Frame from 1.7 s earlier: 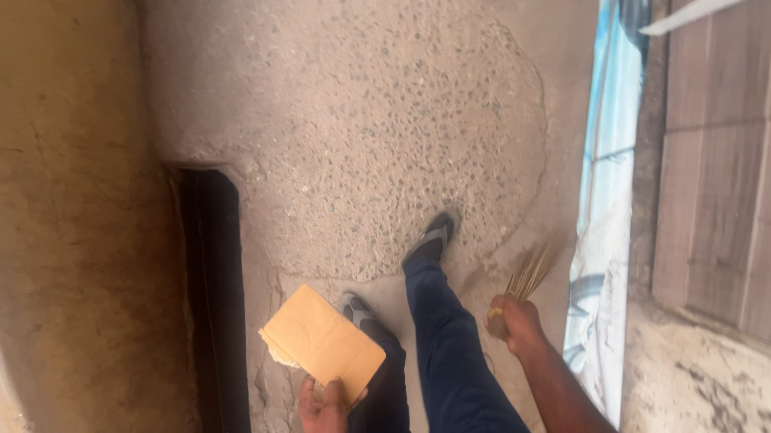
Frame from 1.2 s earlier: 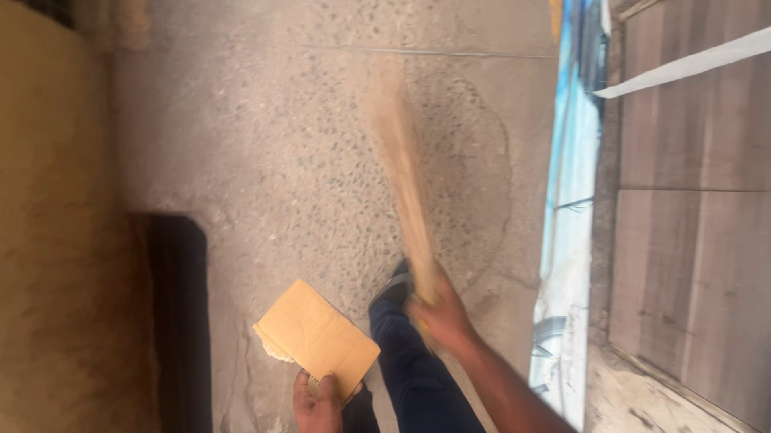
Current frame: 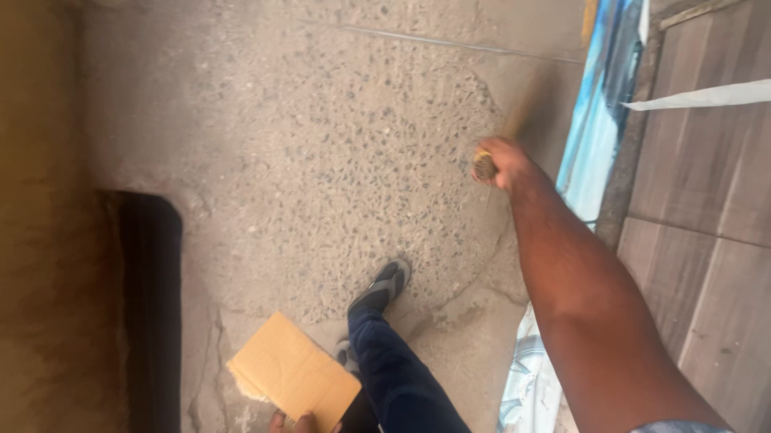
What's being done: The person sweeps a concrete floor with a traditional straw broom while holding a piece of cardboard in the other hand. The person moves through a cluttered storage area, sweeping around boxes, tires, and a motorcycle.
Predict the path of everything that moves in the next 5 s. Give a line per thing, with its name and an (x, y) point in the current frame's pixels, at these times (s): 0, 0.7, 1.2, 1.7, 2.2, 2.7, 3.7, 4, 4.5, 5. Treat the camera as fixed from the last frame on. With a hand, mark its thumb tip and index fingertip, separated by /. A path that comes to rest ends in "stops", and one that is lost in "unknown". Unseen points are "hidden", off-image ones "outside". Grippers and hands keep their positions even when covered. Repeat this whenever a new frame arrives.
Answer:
straw hand broom: (512, 126) (347, 199) (312, 339) (253, 240) (181, 134) (122, 8) (205, 138) (215, 11) (124, 127) outside
tan cardboard piece with torn corner: (294, 372) (293, 377) (223, 422) (198, 409) (134, 391) (74, 347) (151, 293) (160, 260) (124, 256) (79, 186)
left hand: (309, 402)/(297, 389) (313, 415)/(300, 399) outside (230, 428)/(222, 417) (166, 413)/(156, 403) (103, 373)/(101, 362) (185, 312)/(177, 307) (199, 276)/(191, 274) (171, 262)/(155, 264) (114, 193)/(107, 201)
right hand: (481, 144)/(479, 150) (358, 288)/(368, 247) (357, 355)/(358, 343) (316, 287)/(321, 270) (233, 203)/(251, 194) (147, 36)/(172, 43) (272, 170)/(282, 165) (273, 25)/(282, 32) (199, 133)/(211, 138) outside

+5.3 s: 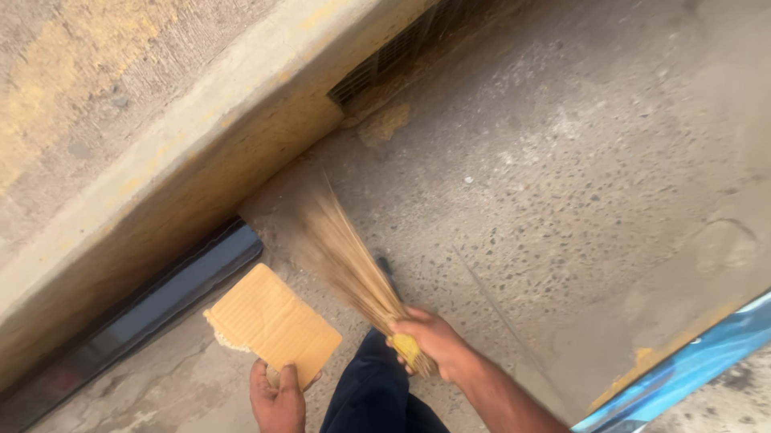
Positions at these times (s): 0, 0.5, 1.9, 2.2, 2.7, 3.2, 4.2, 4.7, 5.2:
straw hand broom: (359, 274) (519, 177) (583, 153) (514, 198) (638, 82) (535, 232) (739, 209) (594, 165) (575, 328)
tan cardboard piece with torn corner: (272, 324) (271, 321) (377, 304) (414, 306) (439, 328) (460, 295) (564, 212) (492, 159) (506, 148)
left hand: (289, 363)/(280, 348) (288, 359)/(277, 343) (401, 342)/(386, 326) (437, 342)/(421, 329) (466, 358)/(446, 344) (486, 329)/(467, 316) (565, 249)/(559, 236) (491, 194)/(480, 180) (495, 175)/(486, 160)
right hand: (400, 317)/(399, 309) (530, 230)/(517, 241) (610, 188)/(604, 195) (568, 238)/(553, 238) (674, 111)/(660, 117) (601, 251)/(585, 255) (709, 287)/(699, 281) (565, 179)/(561, 181) (537, 311)/(527, 315)

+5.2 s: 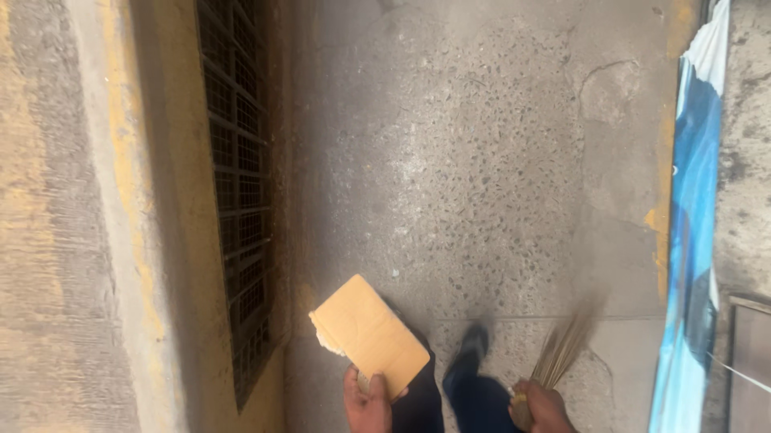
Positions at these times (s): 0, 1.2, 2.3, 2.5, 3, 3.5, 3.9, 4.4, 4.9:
straw hand broom: (554, 355) (458, 175) (662, 251) (672, 300) (587, 115) (578, 98) (635, 120) (593, 43) (705, 120)
tan cardboard piece with torn corner: (369, 336) (412, 317) (521, 195) (500, 169) (481, 121) (461, 143) (472, 110) (495, 116) (560, 94)
left hand: (378, 375)/(366, 358) (427, 358)/(413, 340) (533, 229)/(519, 216) (507, 200)/(493, 188) (489, 151)/(477, 139) (471, 167)/(457, 160) (483, 136)/(470, 130) (517, 140)/(498, 135) (583, 115)/(563, 113)
right hand: (517, 375)/(516, 376) (479, 253)/(486, 224) (637, 312)/(654, 293) (640, 293)/(637, 295) (574, 192)/(591, 172) (556, 135)/(566, 129) (606, 180)/(617, 168) (584, 93)/(587, 87) (682, 118)/(683, 122)

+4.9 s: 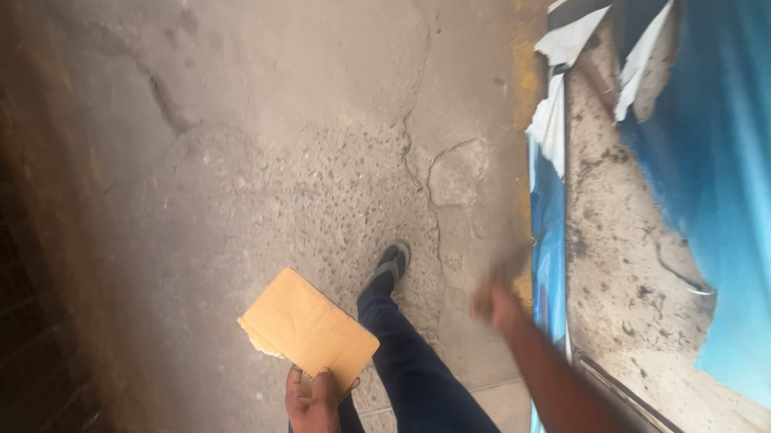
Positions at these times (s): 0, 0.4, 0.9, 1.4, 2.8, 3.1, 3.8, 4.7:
straw hand broom: (501, 277) (384, 125) (395, 235) (436, 221) (146, 330) (156, 144) (115, 261) (175, 277)
tan cardboard piece with torn corner: (308, 332) (306, 340) (282, 359) (235, 329) (95, 422) (109, 416) (244, 399) (344, 407)
left hand: (322, 372)/(314, 353) (324, 379)/(313, 360) (308, 390)/(294, 374) (257, 364)/(248, 348) (137, 427)/(128, 420) (150, 416)/(142, 413) (270, 371)/(267, 380) (368, 375)/(362, 385)
right hand: (478, 278)/(486, 271) (411, 195)/(417, 163) (376, 263)/(377, 261) (419, 296)/(436, 269) (187, 357)/(201, 330) (201, 139)/(216, 140) (147, 230)/(164, 231) (211, 232)/(213, 239)

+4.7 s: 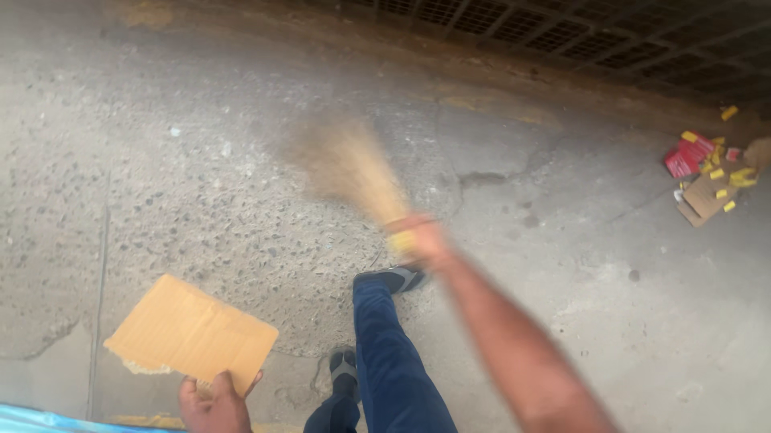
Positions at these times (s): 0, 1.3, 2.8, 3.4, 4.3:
straw hand broom: (366, 183) (434, 188) (555, 197) (603, 249) (639, 193)
tan cardboard piece with torn corner: (193, 334) (223, 226) (260, 206) (401, 190) (510, 89)
left hand: (226, 374)/(212, 358) (240, 264)/(232, 252) (257, 246)/(253, 227) (388, 232)/(387, 212) (489, 102)/(487, 96)
right hand: (397, 238)/(387, 228) (441, 237)/(429, 241) (553, 249)/(533, 247) (614, 294)/(616, 301) (601, 179)/(589, 188)

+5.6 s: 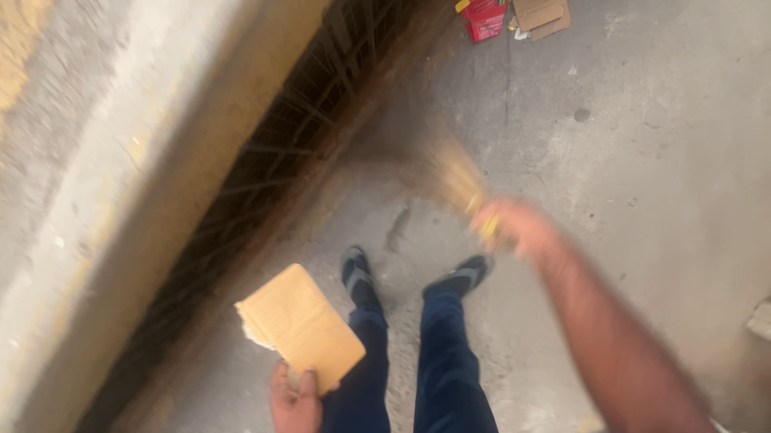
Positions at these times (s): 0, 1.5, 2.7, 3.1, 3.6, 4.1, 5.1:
straw hand broom: (455, 183) (565, 131) (566, 327) (509, 136) outside (599, 253) (653, 390)
tan cardboard piece with torn corner: (300, 327) (416, 313) (392, 232) (367, 220) (424, 233) (580, 267) (539, 265)
left hand: (308, 371)/(299, 352) (433, 351)/(423, 334) (381, 268)/(380, 254) (358, 260)/(354, 242) (411, 275)/(407, 252) (567, 308)/(560, 287) (531, 307)/(521, 281)
right hand: (472, 221)/(473, 221) (612, 180)/(606, 159) (510, 346)/(527, 340) (460, 188)/(476, 175) outside (557, 362)/(579, 337) (602, 432)/(628, 427)

